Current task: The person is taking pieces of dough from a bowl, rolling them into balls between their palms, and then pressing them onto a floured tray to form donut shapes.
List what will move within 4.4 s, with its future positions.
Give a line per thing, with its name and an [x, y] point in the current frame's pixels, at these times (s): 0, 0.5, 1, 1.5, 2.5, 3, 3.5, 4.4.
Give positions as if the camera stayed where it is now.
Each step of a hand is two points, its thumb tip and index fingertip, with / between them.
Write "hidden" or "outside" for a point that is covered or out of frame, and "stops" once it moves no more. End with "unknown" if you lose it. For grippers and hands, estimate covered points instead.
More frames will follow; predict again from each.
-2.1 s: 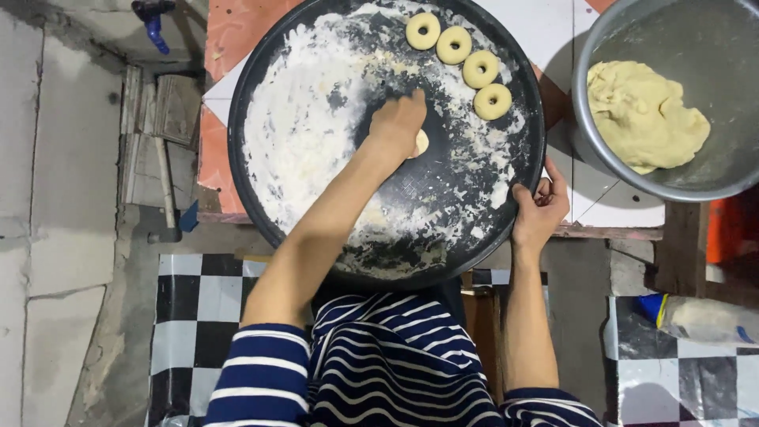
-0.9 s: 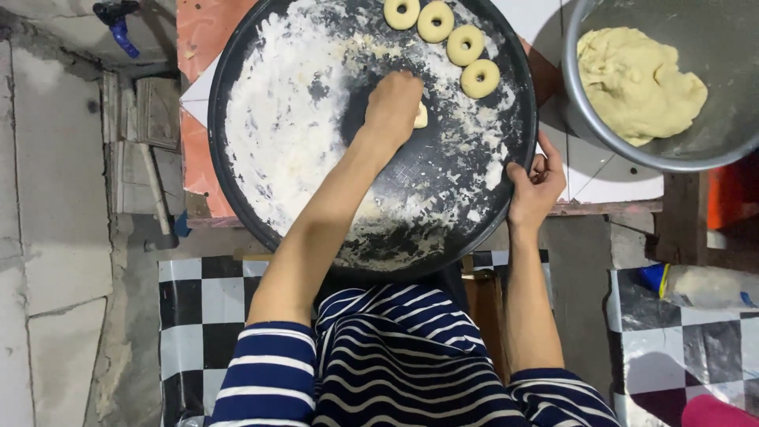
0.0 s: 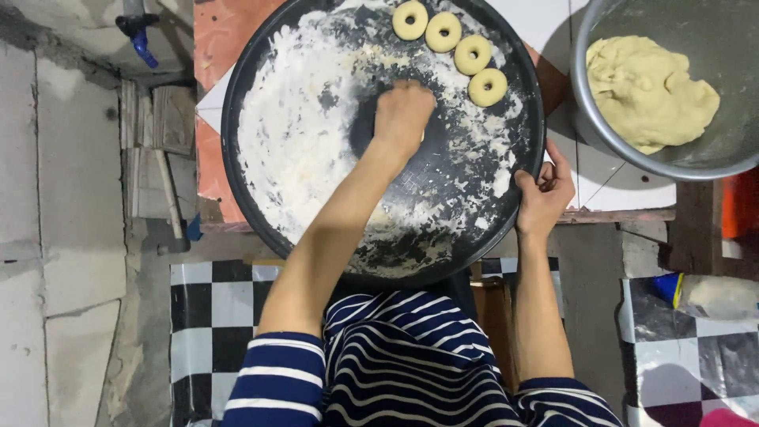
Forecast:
small piece of dough: [420, 134] [413, 148] [419, 130] [417, 141] [400, 133] [404, 128] [415, 123] [416, 113]
left hand: [403, 124]/[411, 105] [403, 160]/[408, 149] [421, 126]/[412, 123] [411, 149]/[408, 124] [398, 133]/[390, 94] [397, 146]/[394, 136] [416, 118]/[408, 80] [413, 116]/[401, 80]

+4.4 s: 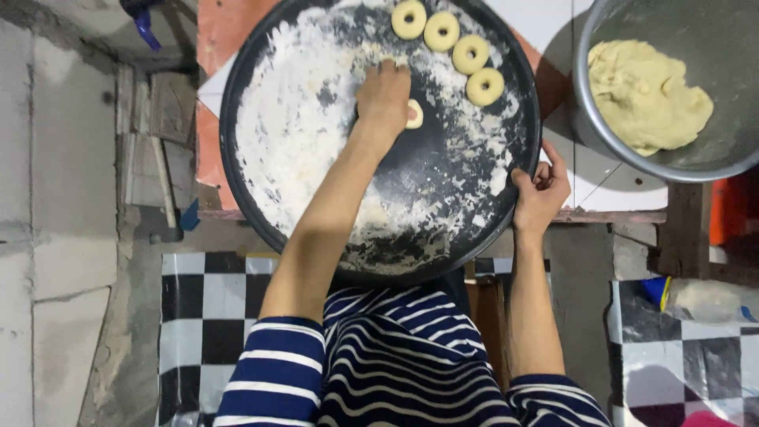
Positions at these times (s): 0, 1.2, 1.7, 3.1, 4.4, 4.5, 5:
small piece of dough: [413, 114] [379, 230] hidden hidden hidden hidden hidden
left hand: [410, 117]/[398, 81] [314, 189]/[316, 138] [234, 148]/[210, 143] [215, 113]/[220, 119] [222, 119]/[223, 114] [212, 116]/[225, 119] [197, 112]/[218, 117]
right hand: [518, 172]/[540, 140] [361, 210]/[355, 184] [500, 183]/[484, 225] [324, 113]/[337, 68] [327, 164]/[327, 115] [299, 173]/[293, 123] [310, 176]/[310, 124]

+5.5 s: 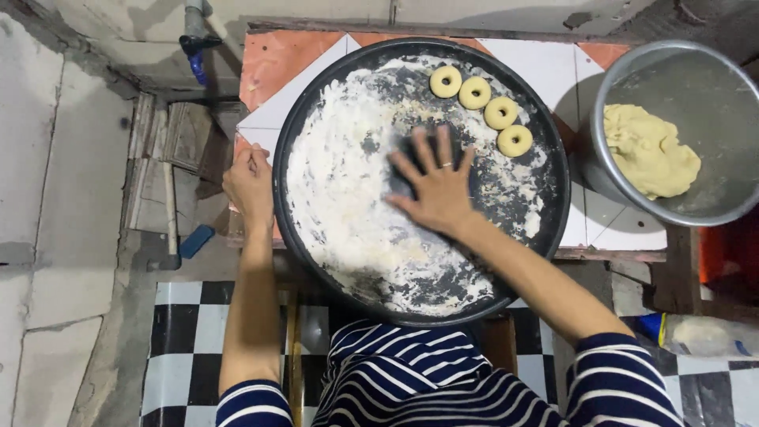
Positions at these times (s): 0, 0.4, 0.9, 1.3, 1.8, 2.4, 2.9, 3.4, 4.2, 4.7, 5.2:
right hand: [383, 197]/[389, 152] [401, 162]/[414, 120] [395, 162]/[407, 121] [375, 159]/[386, 114] [385, 148]/[399, 105] [398, 167]/[412, 121] [406, 152]/[413, 106] [381, 146]/[395, 102] [384, 200]/[389, 154] [401, 192]/[408, 145] [429, 166]/[423, 128]

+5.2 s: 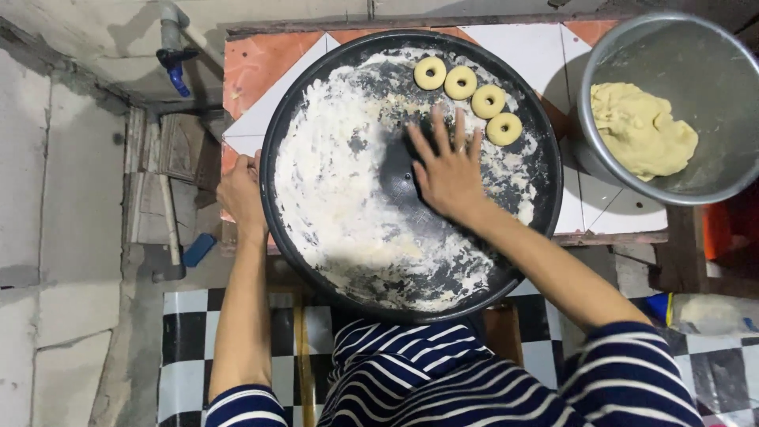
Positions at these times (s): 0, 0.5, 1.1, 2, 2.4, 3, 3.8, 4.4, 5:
right hand: [417, 165]/[408, 126] [418, 147]/[418, 105] [425, 173]/[415, 127] [360, 159]/[363, 122] [344, 213]/[335, 172] [349, 184]/[337, 150] [421, 159]/[419, 119] [399, 195]/[390, 158] [376, 204]/[375, 155]

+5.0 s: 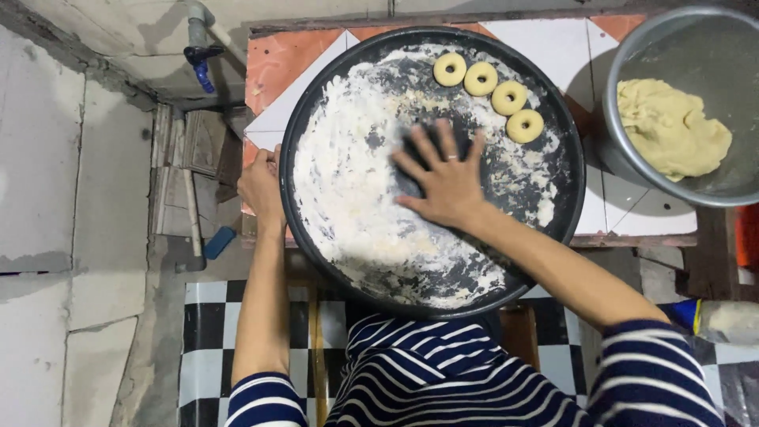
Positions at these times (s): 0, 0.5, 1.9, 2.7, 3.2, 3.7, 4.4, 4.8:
left hand: [275, 145]/[278, 163] [275, 146]/[277, 163] [276, 147]/[275, 170] [274, 145]/[278, 163] [277, 145]/[278, 167] [274, 147]/[278, 163] [277, 146]/[278, 170] [259, 154]/[266, 163]
right hand: [391, 199]/[390, 150] [408, 178]/[416, 130] [363, 161]/[368, 113] [417, 168]/[426, 120] [417, 133]/[432, 82] [386, 140]/[392, 98] [421, 152]/[430, 105] [490, 159]/[489, 137]

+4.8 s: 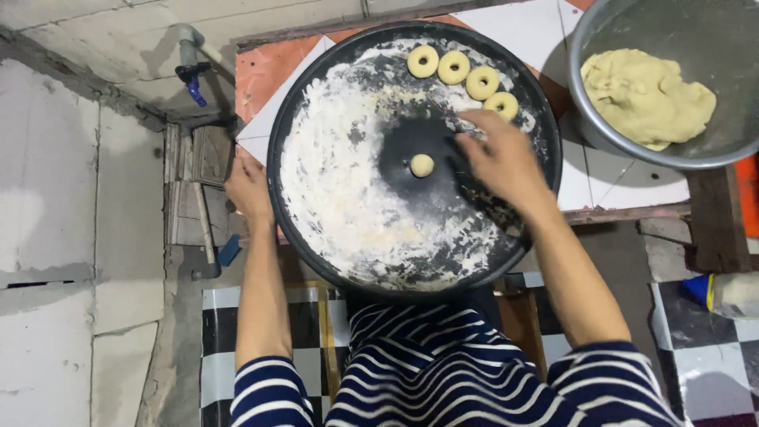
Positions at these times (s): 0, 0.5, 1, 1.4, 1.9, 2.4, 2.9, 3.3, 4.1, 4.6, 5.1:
small piece of dough: [422, 165] [422, 165] hidden hidden hidden hidden hidden hidden hidden [440, 158] hidden
left hand: [249, 158]/[257, 166] [403, 123]/[378, 91] [456, 165]/[425, 109] [482, 132]/[448, 79] [490, 132]/[457, 83] [508, 148]/[487, 81] [526, 152]/[504, 85] [509, 180]/[477, 121] [519, 129]/[477, 78] [538, 160]/[507, 102] [511, 188]/[482, 119]
right hand: [458, 141]/[453, 119] [547, 163]/[568, 138] [548, 169]/[572, 145] [546, 169]/[562, 144] [541, 172]/[559, 142] [548, 166]/[562, 140] stops

